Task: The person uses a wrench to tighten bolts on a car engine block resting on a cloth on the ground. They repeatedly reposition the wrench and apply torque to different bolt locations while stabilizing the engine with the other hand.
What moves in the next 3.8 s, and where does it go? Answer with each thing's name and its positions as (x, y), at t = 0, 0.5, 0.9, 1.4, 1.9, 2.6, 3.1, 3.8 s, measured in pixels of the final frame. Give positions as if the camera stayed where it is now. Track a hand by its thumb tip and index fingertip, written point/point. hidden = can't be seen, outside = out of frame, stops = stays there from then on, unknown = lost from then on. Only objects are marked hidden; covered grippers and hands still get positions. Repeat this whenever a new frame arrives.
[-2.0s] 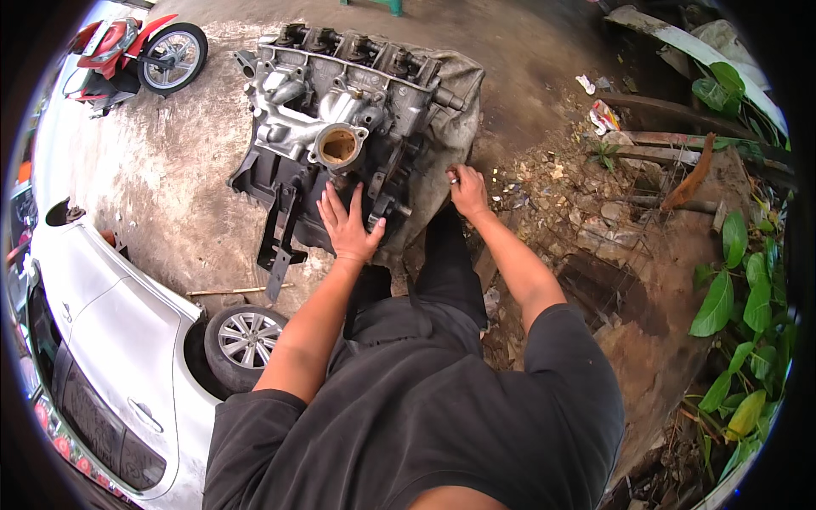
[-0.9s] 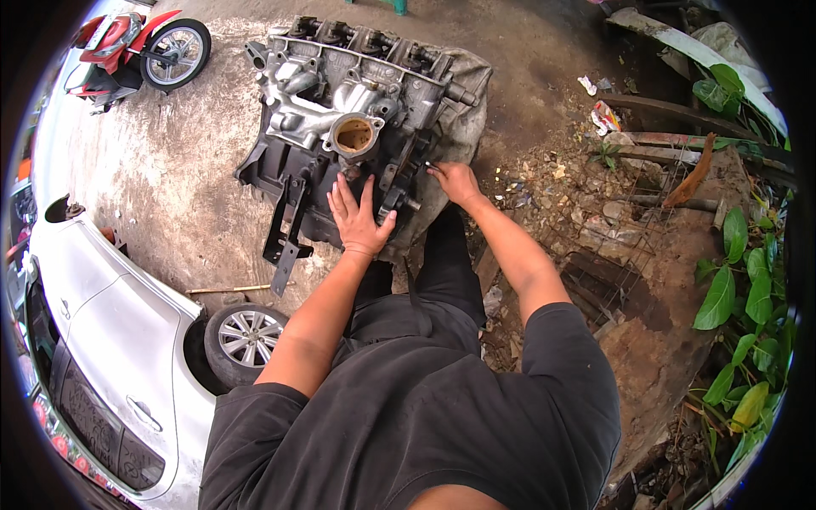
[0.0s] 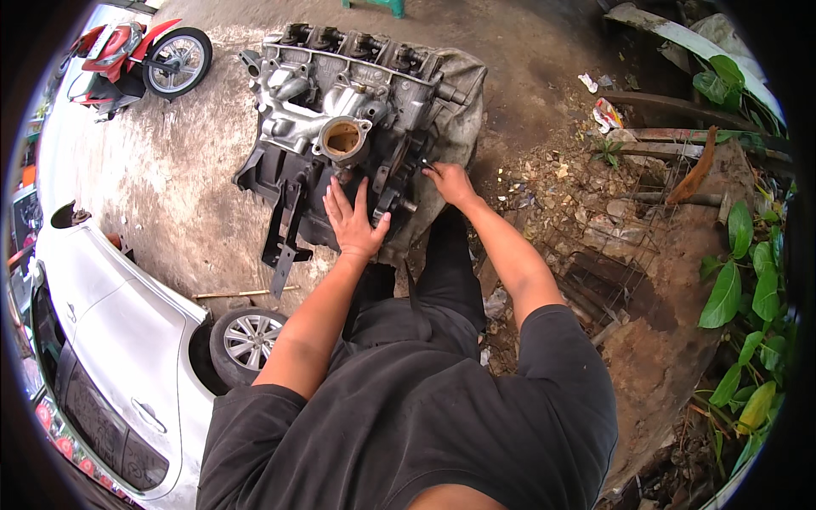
metal socket wrench: (430, 167) (432, 172) (434, 167) (431, 169) (432, 168) (444, 173) (444, 149) (437, 170)
right hand: (425, 171)/(431, 172) (426, 172)/(435, 175) (424, 169)/(429, 180) (424, 171)/(432, 175) (425, 169)/(429, 180) (452, 177)/(447, 171) (449, 164)/(450, 164) (435, 176)/(436, 162)

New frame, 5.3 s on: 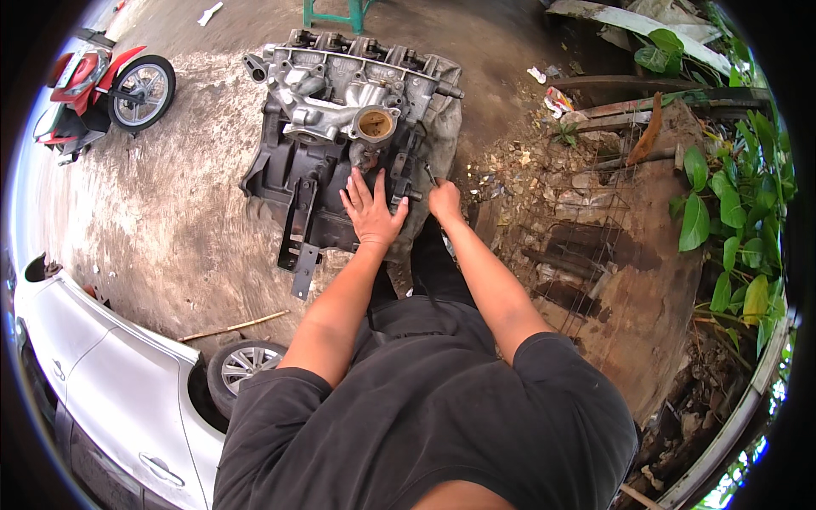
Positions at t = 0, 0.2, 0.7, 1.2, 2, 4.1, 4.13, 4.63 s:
metal socket wrench: (433, 180) (436, 175) (432, 169) (433, 152) (450, 164) (424, 178) (425, 176) (428, 159)
right hand: (435, 186)/(434, 178) (436, 183)/(436, 175) (431, 174)/(432, 173) (439, 152)/(440, 143) (460, 165)/(458, 162) (423, 186)/(421, 188) (425, 186)/(423, 189) (433, 164)/(438, 164)

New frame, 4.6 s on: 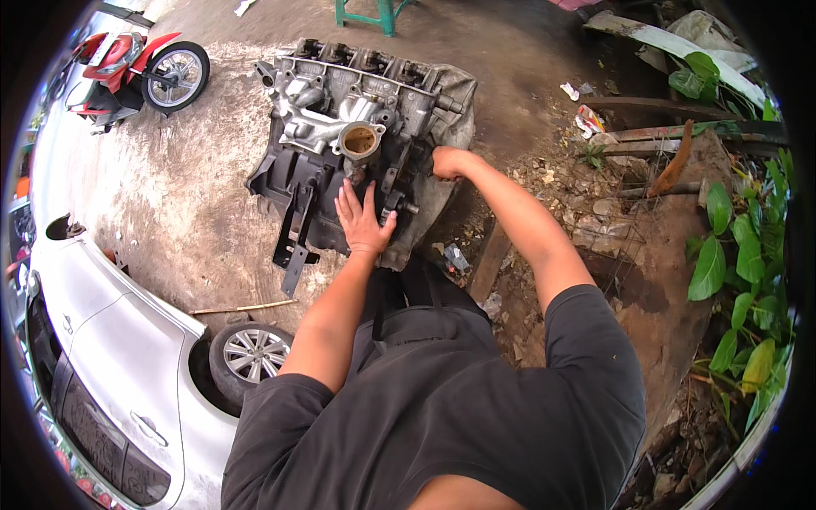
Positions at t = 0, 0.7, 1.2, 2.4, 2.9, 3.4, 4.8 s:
metal socket wrench: (435, 172) (432, 173) (449, 186) (426, 187) (428, 184) (426, 201) (428, 177)
right hand: (439, 177)/(445, 178) (439, 171)/(437, 163) (457, 186)/(458, 183) (421, 191)/(425, 182) (424, 190)/(425, 189) (423, 187)/(420, 193) (431, 176)/(446, 172)

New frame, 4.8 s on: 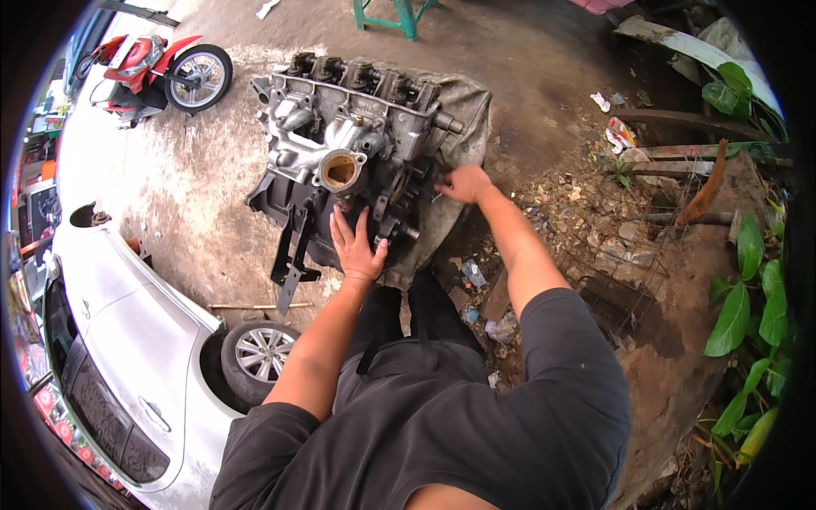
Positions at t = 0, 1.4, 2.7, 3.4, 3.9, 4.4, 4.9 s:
metal socket wrench: (439, 195) (438, 209) (443, 190) (444, 190) (462, 202) (453, 205) (447, 202)
right hand: (441, 194)/(458, 191) (433, 217)/(433, 211) (451, 190)/(455, 190) (448, 190)/(451, 183) (464, 203)/(475, 208) (450, 213)/(451, 206) (441, 216)/(440, 213)

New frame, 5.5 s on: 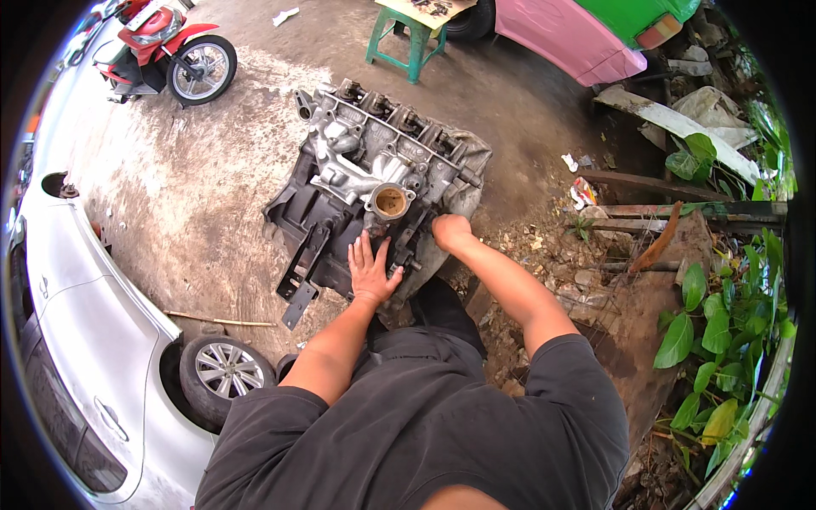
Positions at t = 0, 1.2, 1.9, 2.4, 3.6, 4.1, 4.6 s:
metal socket wrench: (435, 222) (445, 233) (438, 242) (437, 240) (439, 241) (441, 232) (437, 233)
right hand: (443, 234)/(443, 234) (448, 236)/(460, 233) (438, 251)/(440, 242) (437, 248)/(441, 236) (436, 244)/(436, 248) (445, 238)/(451, 239) (439, 234)/(447, 227)

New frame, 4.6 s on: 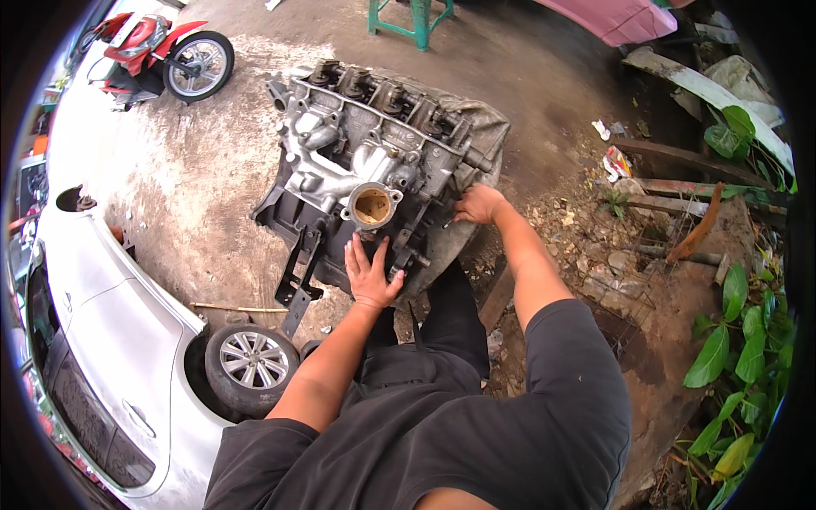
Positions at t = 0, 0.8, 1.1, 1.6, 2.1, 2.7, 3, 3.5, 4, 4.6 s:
metal socket wrench: (453, 218) (482, 228) (468, 232) (450, 225) (445, 229) (444, 226) (444, 227) (451, 236) (440, 229) (451, 215)
right hand: (455, 220)/(464, 210) (483, 237)/(478, 247) (465, 238)/(459, 247) (451, 237)/(451, 229) (440, 236)/(440, 233) (439, 236)/(441, 233) (438, 247)/(438, 241) (449, 234)/(447, 239) (445, 237)/(448, 237) (461, 225)/(461, 217)

